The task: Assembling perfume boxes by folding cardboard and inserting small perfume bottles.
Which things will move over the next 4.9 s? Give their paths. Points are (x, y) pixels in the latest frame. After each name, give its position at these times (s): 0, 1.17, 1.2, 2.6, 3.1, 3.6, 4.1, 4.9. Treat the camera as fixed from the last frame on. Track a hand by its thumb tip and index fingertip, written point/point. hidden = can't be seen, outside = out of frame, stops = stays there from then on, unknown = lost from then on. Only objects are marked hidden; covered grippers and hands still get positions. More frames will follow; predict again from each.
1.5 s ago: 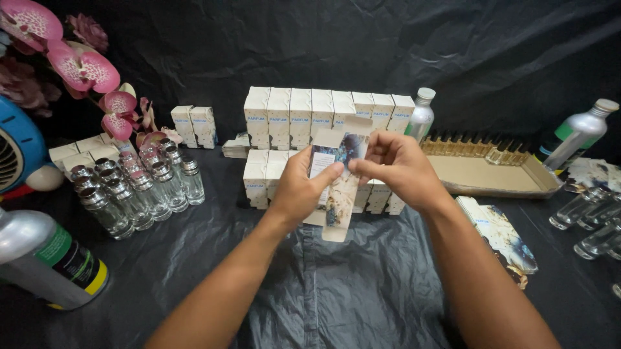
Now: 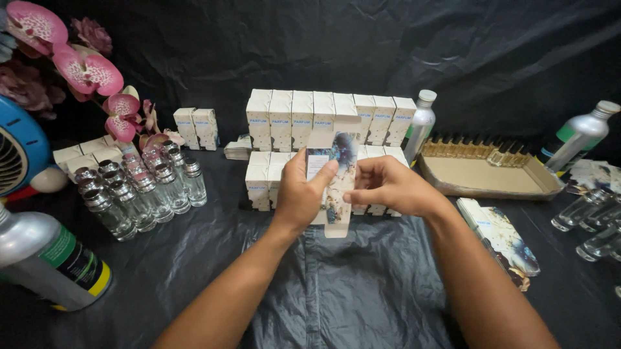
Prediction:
printed cardboard perfume box: (333, 177) (343, 177) (343, 177) (354, 192) (353, 193) (347, 200) stops
left hand: (335, 160)/(334, 164) (348, 176)/(339, 153) (349, 176)/(340, 153) (366, 201)/(345, 167) (362, 209)/(340, 163) (351, 218)/(333, 174) stops
right hand: (345, 201)/(350, 196) (354, 175)/(351, 175) (355, 175)/(352, 175) (350, 150)/(350, 147) (352, 146)/(348, 141) (350, 155)/(344, 149) (346, 156)/(343, 152) (354, 157)/(347, 154)

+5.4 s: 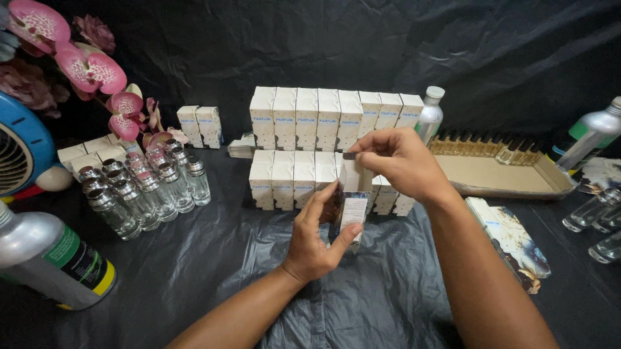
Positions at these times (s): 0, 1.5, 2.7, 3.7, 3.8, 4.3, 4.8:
printed cardboard perfume box: (351, 207) (349, 198) (342, 202) (345, 180) (347, 179) (392, 207) (458, 202)
left hand: (357, 226)/(338, 180) (353, 213)/(328, 156) (347, 203)/(332, 164) (336, 202)/(334, 172) (340, 205)/(332, 175) (398, 225)/(383, 202) (464, 211)/(451, 186)
right hand: (358, 158)/(350, 155) (358, 161)/(348, 155) (348, 170)/(345, 167) (362, 192)/(365, 117) (361, 193)/(364, 124) (409, 209)/(404, 151) (510, 144)/(514, 144)

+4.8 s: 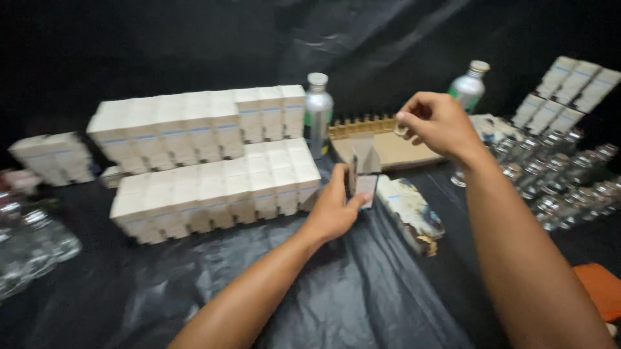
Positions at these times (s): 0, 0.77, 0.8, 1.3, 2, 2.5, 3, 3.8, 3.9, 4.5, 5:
printed cardboard perfume box: (363, 184) (384, 168) (383, 168) (376, 177) (255, 228) (239, 237) (229, 242) (229, 248) stops
small black-capped perfume bottle: (394, 129) (401, 126) (401, 127) (399, 103) (216, 208) hidden hidden hidden hidden hidden hidden
left hand: (369, 193)/(355, 170) (388, 172)/(378, 153) (388, 172)/(378, 153) (381, 185)/(371, 164) (262, 238)/(247, 218) (247, 248)/(232, 228) (238, 247)/(207, 203) (238, 245)/(238, 215) stops
right hand: (397, 118)/(401, 118) (410, 126)/(400, 114) (409, 125)/(401, 115) (407, 92)/(407, 84) (241, 179)/(229, 173) (227, 226)/(228, 221) (233, 186)/(228, 187) (213, 176)/(213, 183) (210, 179)/(212, 189) (211, 196)/(214, 195) (227, 195)/(222, 196)

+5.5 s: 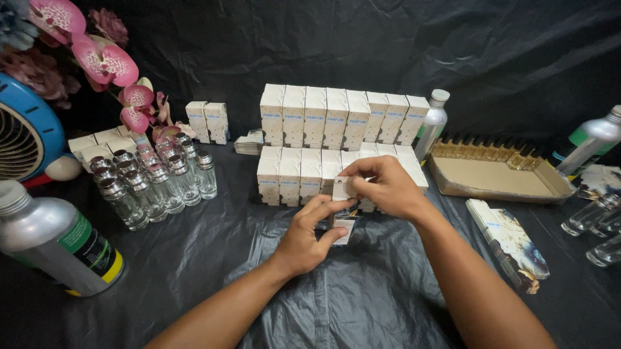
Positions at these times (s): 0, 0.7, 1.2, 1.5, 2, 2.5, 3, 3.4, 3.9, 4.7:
left hand: (347, 227)/(354, 201) (347, 227)/(353, 202) (346, 227)/(353, 202) (348, 228)/(354, 203) (348, 229)/(354, 203) (348, 228)/(353, 204) (347, 229)/(354, 203) (346, 228)/(340, 203) (345, 229)/(329, 206) (341, 223)/(329, 205)
right hand: (347, 179)/(341, 178) (338, 180)/(338, 181) (338, 182)/(337, 181) (348, 180)/(341, 179) (348, 181)/(340, 178) (350, 182)/(342, 179) (351, 182)/(341, 179) (347, 204)/(345, 197) (346, 216)/(347, 208) (360, 226)/(345, 211)

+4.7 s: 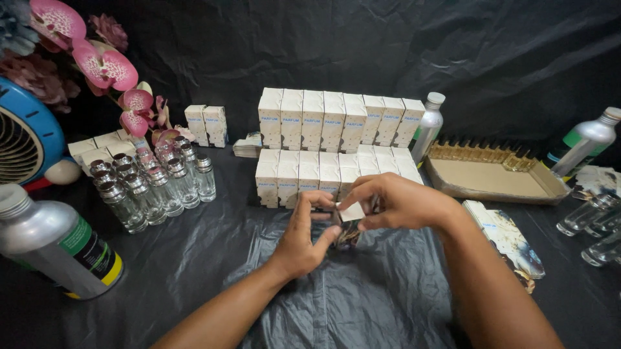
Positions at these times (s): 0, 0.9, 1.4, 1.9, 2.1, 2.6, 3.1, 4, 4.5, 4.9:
printed cardboard perfume box: (348, 225) (347, 228) (384, 148) (375, 131) (371, 132) (369, 130) (376, 128) (374, 122) stops
printed cardboard perfume box: (506, 239) (506, 239) (506, 239) (506, 239) (506, 239) (506, 239) (506, 239) (506, 239) (532, 232) (549, 224)
left hand: (339, 225)/(327, 207) (352, 239)/(339, 207) (354, 168)/(356, 153) (361, 130)/(366, 112) (363, 128)/(366, 112) (362, 125)/(366, 112) (366, 122)/(372, 111) (489, 240)/(488, 236) (486, 243)/(483, 245) (510, 231)/(496, 216)
right hand: (358, 228)/(343, 213) (361, 236)/(356, 215) (398, 154)/(398, 130) (386, 130)/(382, 110) (382, 130)/(379, 112) (380, 140)/(375, 111) (389, 139)/(385, 106) (498, 240)/(514, 234) (499, 248)/(517, 242) (516, 229)/(528, 227)

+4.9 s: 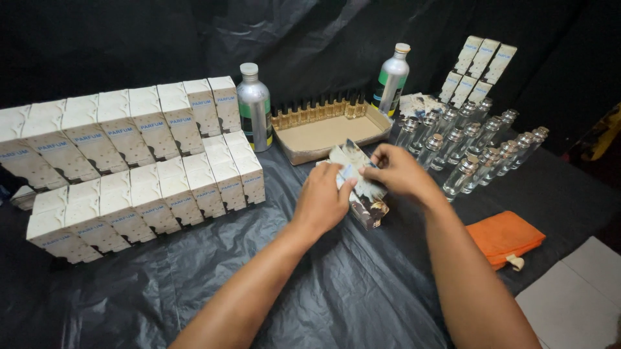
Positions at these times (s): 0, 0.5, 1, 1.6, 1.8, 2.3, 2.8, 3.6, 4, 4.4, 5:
printed cardboard perfume box: (354, 174) (292, 166) (154, 211) (93, 212) (98, 216) (85, 204) (92, 205) (97, 208) (96, 209) (142, 222) (93, 217)
left hand: (353, 180)/(343, 169) (318, 157)/(282, 134) (224, 206)/(203, 150) (194, 207)/(178, 168) (185, 191)/(174, 188) (158, 170)/(155, 162) (162, 173)/(161, 156) (159, 176)/(162, 158) (156, 174)/(158, 158) (126, 174)/(71, 143) (173, 205)/(168, 181)
right hand: (363, 174)/(371, 168) (316, 194)/(294, 126) (204, 197)/(193, 157) (189, 188)/(183, 142) (197, 174)/(190, 116) (198, 205)/(184, 152) (193, 194)/(185, 141) (197, 207)/(185, 163) (193, 188)/(188, 140) (192, 197)/(179, 142) (179, 165)/(186, 116)

